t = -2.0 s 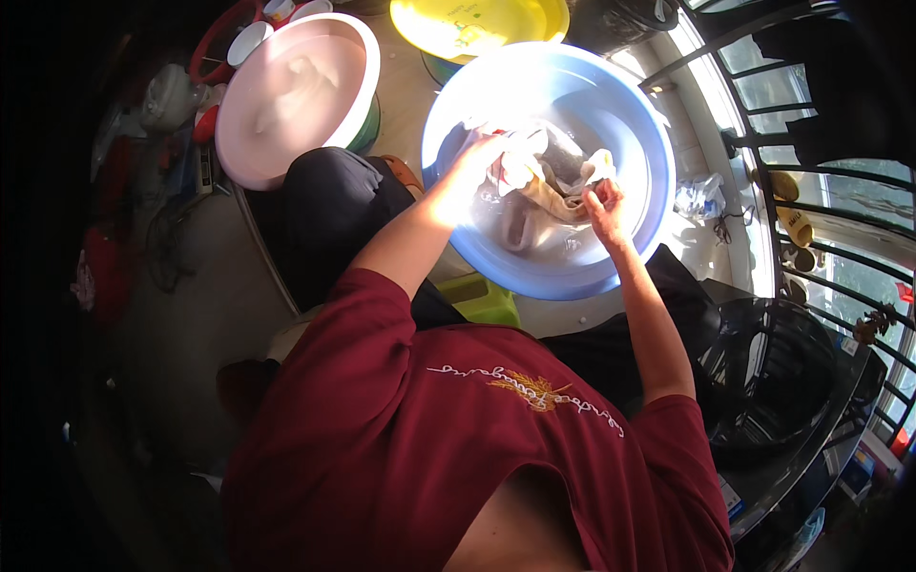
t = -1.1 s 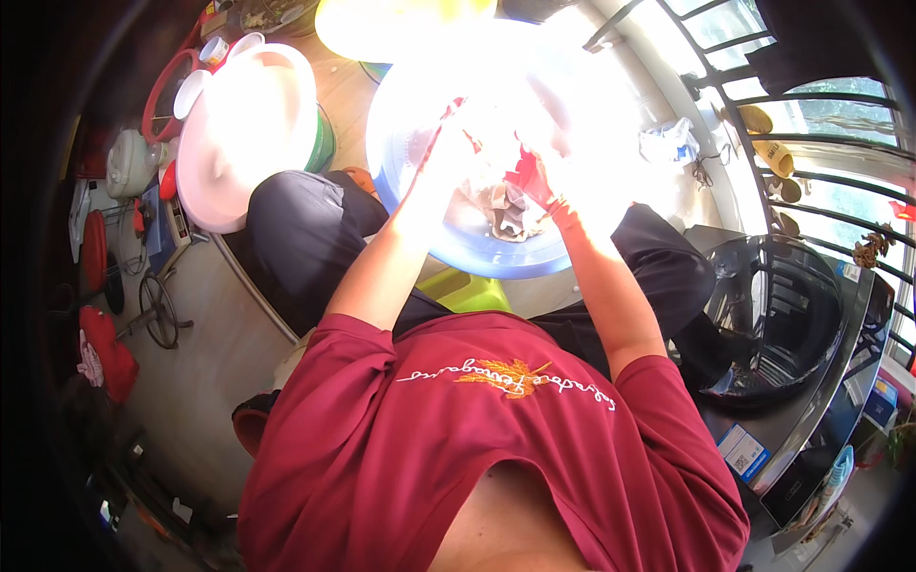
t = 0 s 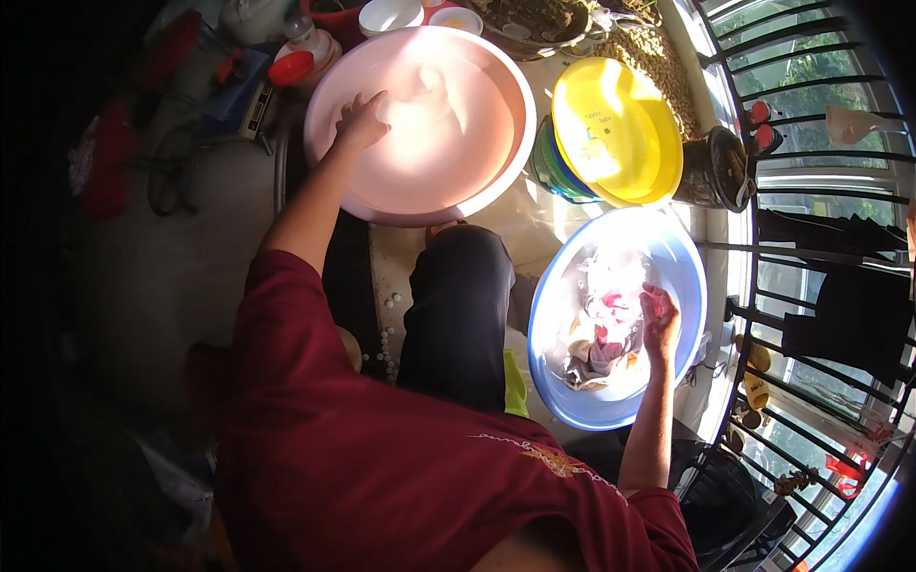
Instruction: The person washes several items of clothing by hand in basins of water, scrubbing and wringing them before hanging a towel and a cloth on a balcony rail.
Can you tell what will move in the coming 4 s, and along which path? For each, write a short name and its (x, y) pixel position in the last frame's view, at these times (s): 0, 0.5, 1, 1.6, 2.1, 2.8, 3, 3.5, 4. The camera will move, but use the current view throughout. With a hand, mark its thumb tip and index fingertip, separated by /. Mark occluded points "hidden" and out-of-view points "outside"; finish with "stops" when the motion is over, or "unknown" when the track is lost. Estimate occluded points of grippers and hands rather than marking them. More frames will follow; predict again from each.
light grey towel: (422, 97) (397, 124) (392, 61) (400, 123) (382, 111) (407, 112) (377, 102) (405, 127) (379, 115)
left hand: (381, 125)/(380, 91) (402, 121)/(410, 104) (368, 54)/(407, 29) (368, 120)/(363, 109) (360, 111)/(382, 108) (372, 108)/(369, 111) (363, 106)/(373, 89) (371, 112)/(392, 112) (365, 104)/(394, 105)
right hand: (645, 296)/(648, 287) (528, 165)/(522, 160) (462, 92)/(460, 102) (437, 130)/(452, 115) (338, 162)/(349, 147) (436, 111)/(446, 108) (348, 143)/(354, 127) (412, 109)/(429, 111) (350, 156)/(351, 128)

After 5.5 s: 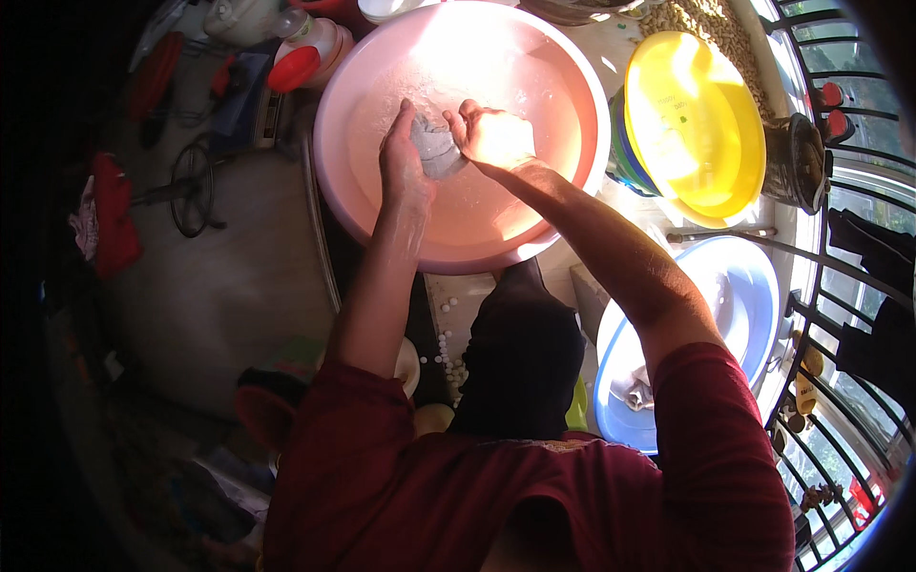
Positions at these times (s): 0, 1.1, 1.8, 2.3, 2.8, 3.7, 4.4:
light grey towel: (438, 146) (447, 138) (415, 139) (448, 131) (415, 142) (413, 152) (449, 134)
left hand: (403, 103)/(421, 98) (397, 115)/(410, 108) (389, 134)/(417, 120) (404, 119)/(418, 115) (396, 123)/(430, 117) (408, 117)/(436, 115) (407, 120)/(414, 117)
right hand: (449, 118)/(467, 122) (480, 124)/(493, 109) (379, 204)/(380, 174) (463, 112)/(478, 108) (375, 207)/(383, 168) (394, 172)/(410, 146) (467, 120)/(482, 108)

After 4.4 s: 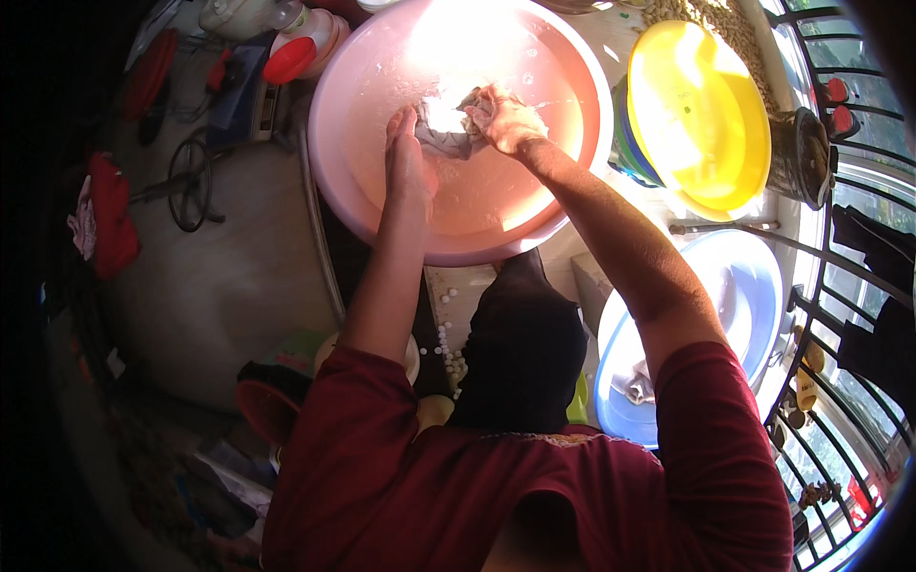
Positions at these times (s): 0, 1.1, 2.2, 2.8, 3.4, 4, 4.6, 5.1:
light grey towel: (449, 123) (432, 124) (447, 130) (444, 120) (459, 134) (449, 147) (452, 127) (442, 142)
left hand: (407, 109)/(415, 106) (389, 110)/(381, 100) (407, 101)/(433, 96) (407, 134)/(427, 134) (412, 141)/(417, 141) (423, 133)/(442, 120) (422, 119)/(422, 110) (441, 149)/(446, 125)
right hand: (468, 108)/(483, 96) (459, 114)/(473, 105) (446, 95)/(462, 101) (446, 127)/(443, 107) (473, 142)/(457, 128) (450, 136)/(435, 119) (457, 84)/(456, 81) (452, 123)/(438, 89)

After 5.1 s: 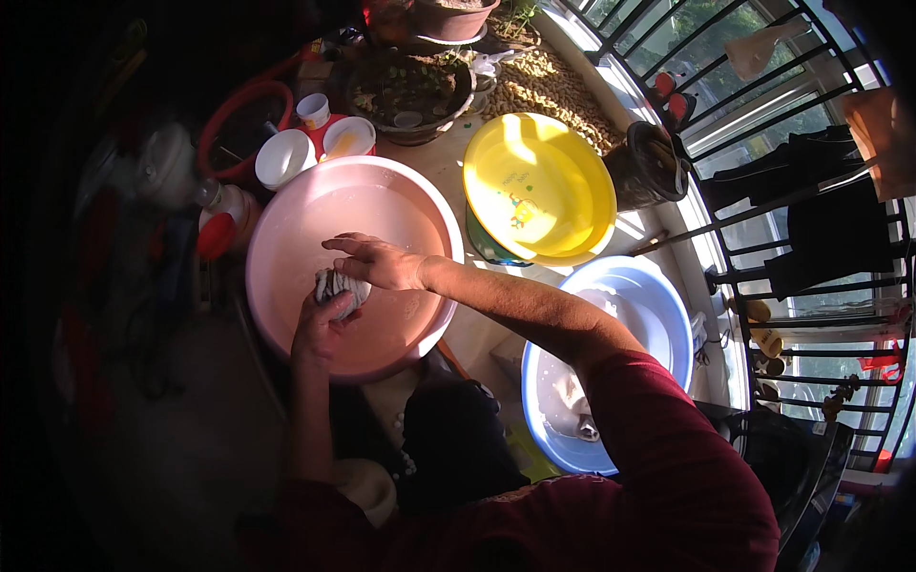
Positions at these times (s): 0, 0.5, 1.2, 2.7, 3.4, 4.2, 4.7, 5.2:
left hand: (342, 294)/(341, 275) (364, 305)/(357, 296) (361, 288)/(346, 281) (343, 292)/(336, 276) (345, 295)/(338, 294) (349, 291)/(340, 286) (363, 305)/(356, 299) (353, 298)/(347, 279)
right hand: (342, 273)/(327, 250) (355, 282)/(335, 276) (363, 290)/(339, 262) (348, 298)/(316, 261) (349, 279)/(345, 273) (377, 289)/(350, 243) (351, 284)/(358, 285) (360, 304)/(359, 291)

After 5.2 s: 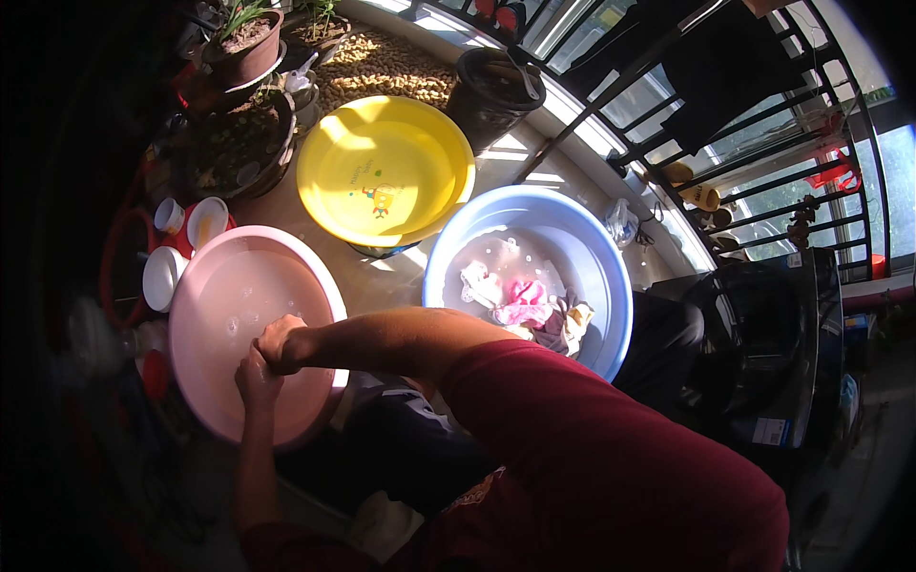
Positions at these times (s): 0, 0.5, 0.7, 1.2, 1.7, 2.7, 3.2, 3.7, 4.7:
light grey towel: (263, 353) (265, 342) (254, 334) (259, 292) (396, 275) (590, 238) (621, 254) (591, 362) (502, 290)
left hand: (277, 360)/(264, 347) (268, 349)/(250, 342) (268, 343)/(240, 326) (267, 310)/(241, 287) (363, 240)/(368, 226) (553, 256)/(544, 249) (526, 272)/(527, 258) (553, 292)/(537, 252) (511, 251)/(525, 216)
right hand: (280, 364)/(276, 352) (278, 368)/(269, 356) (241, 334)/(249, 320) (271, 274)/(256, 241) (414, 269)/(385, 254) (630, 204)/(612, 186) (701, 208)/(674, 220) (669, 423)/(619, 405) (655, 300)/(610, 280)

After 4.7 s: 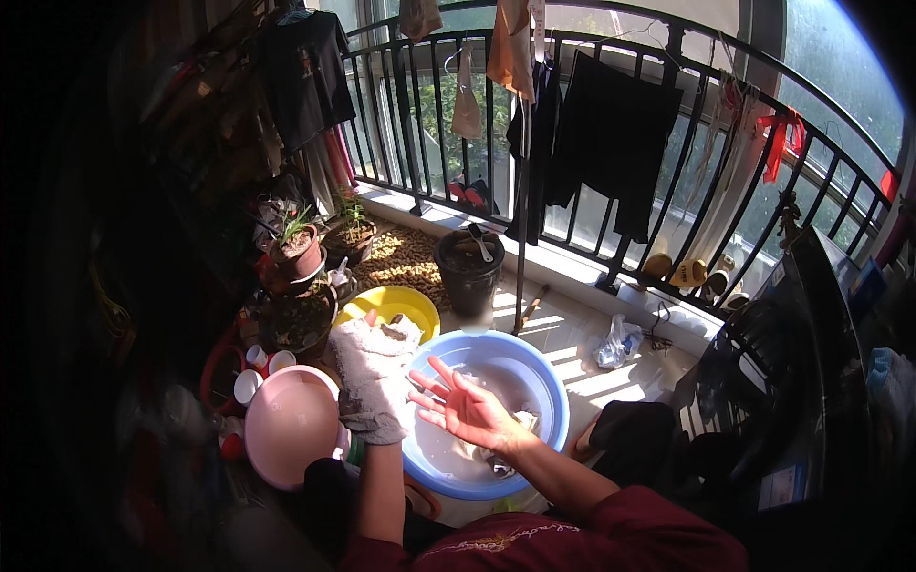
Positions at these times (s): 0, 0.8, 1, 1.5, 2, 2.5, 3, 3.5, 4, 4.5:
light grey towel: (375, 375) (518, 362) (520, 371) (506, 346) (558, 324) (598, 240) (688, 145) (758, 35) (763, 65) (785, 101)
left hand: (371, 353)/(385, 338) (413, 370)/(455, 364) (429, 380)/(483, 363) (451, 345)/(441, 321) (523, 320)/(528, 306) (565, 201)/(563, 201) (650, 122)/(644, 126) (719, 5)/(722, 4) (724, 29)/(724, 30) (733, 35)/(734, 35)
right hand: (461, 370)/(427, 362) (550, 349)/(517, 330) (535, 357)/(514, 335) (569, 329)/(542, 326) (609, 328)/(584, 321) (644, 262)/(632, 265) (780, 177)/(743, 163) (819, 50)/(807, 45) (817, 70)/(806, 67) (848, 118)/(837, 112)

